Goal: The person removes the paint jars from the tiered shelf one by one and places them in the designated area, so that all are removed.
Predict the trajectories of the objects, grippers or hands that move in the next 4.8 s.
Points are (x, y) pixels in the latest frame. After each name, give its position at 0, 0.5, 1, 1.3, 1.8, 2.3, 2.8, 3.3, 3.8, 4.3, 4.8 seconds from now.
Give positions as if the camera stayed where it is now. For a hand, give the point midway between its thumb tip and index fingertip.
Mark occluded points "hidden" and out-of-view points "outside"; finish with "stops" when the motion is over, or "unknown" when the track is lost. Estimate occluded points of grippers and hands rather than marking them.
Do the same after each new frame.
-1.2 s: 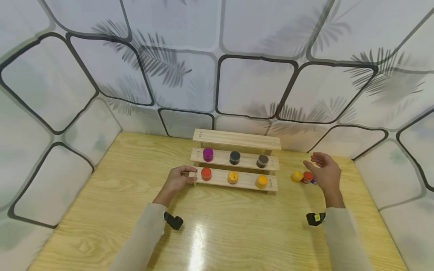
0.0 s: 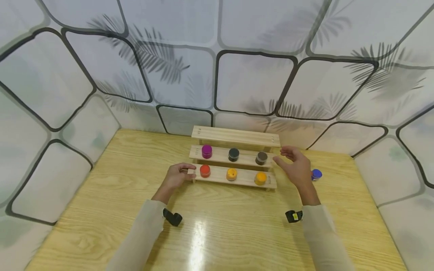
brown paint jar: (261, 158) (261, 158) (261, 158) (262, 157) (262, 157) (267, 157) (275, 159) (284, 163) (292, 168) (296, 173) (299, 178)
right hand: (277, 153) (269, 155) (263, 157) (261, 159) (262, 158) (268, 157) (276, 159) (285, 164) (292, 169) (297, 175) (299, 180)

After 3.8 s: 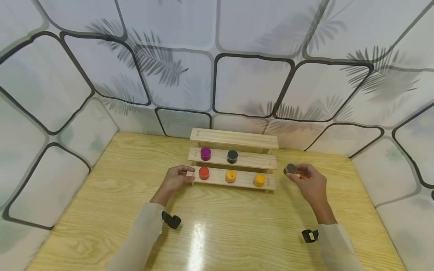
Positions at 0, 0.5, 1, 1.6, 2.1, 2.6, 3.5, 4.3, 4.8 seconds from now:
brown paint jar: (290, 169) (295, 175) (297, 180) (297, 182) stops
right hand: (291, 171) (296, 176) (298, 181) (298, 186) (298, 186) (298, 185) (293, 161) (265, 151) (248, 152)

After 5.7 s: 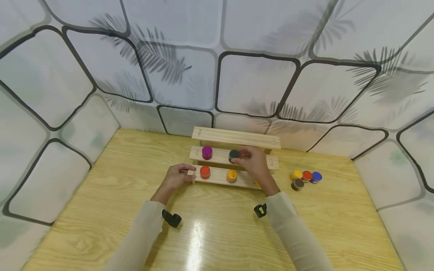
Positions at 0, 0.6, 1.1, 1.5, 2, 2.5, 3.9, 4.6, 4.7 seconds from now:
dark green paint jar: (234, 156) (234, 156) (235, 155) (239, 153) (249, 154) (259, 156) (288, 168) (302, 174) (303, 174)
right hand: (235, 155) (234, 156) (234, 155) (239, 153) (249, 154) (259, 157) (289, 169) (303, 173) (305, 174)

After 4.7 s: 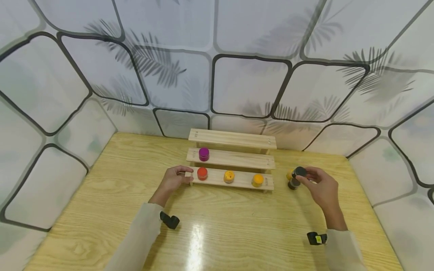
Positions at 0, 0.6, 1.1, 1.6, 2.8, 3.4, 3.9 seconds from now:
dark green paint jar: (299, 173) (307, 176) (309, 181) (307, 183) (305, 184) stops
right hand: (301, 173) (308, 177) (311, 180) (309, 182) (307, 184) (307, 172) (293, 157)

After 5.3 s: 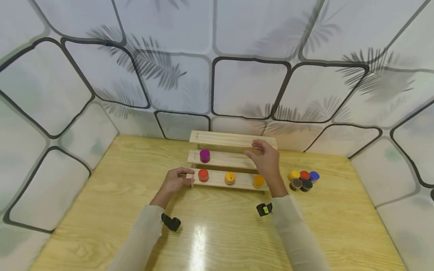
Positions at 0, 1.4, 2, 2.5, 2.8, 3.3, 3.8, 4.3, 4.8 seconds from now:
purple paint jar: (205, 156) (205, 156) (206, 156) (206, 155) (206, 155) (210, 154) (220, 156) (227, 156) (236, 158)
right hand: (248, 147) (208, 154) (205, 156) (204, 156) (205, 155) (209, 154) (218, 155) (226, 156) (236, 158)

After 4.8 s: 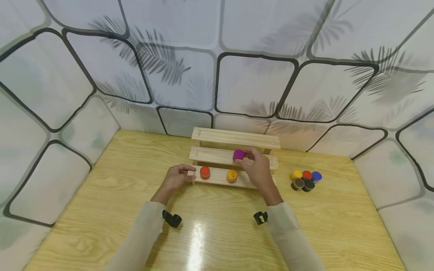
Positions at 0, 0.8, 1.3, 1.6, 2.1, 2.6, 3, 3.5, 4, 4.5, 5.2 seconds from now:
purple paint jar: (239, 156) (257, 158) (268, 161) (275, 162) (284, 166) (292, 170) (299, 173) (308, 175) (314, 176) (321, 177) (325, 182)
right hand: (238, 156) (256, 159) (269, 161) (275, 163) (284, 167) (293, 170) (299, 173) (308, 175) (314, 176) (321, 178) (326, 183)

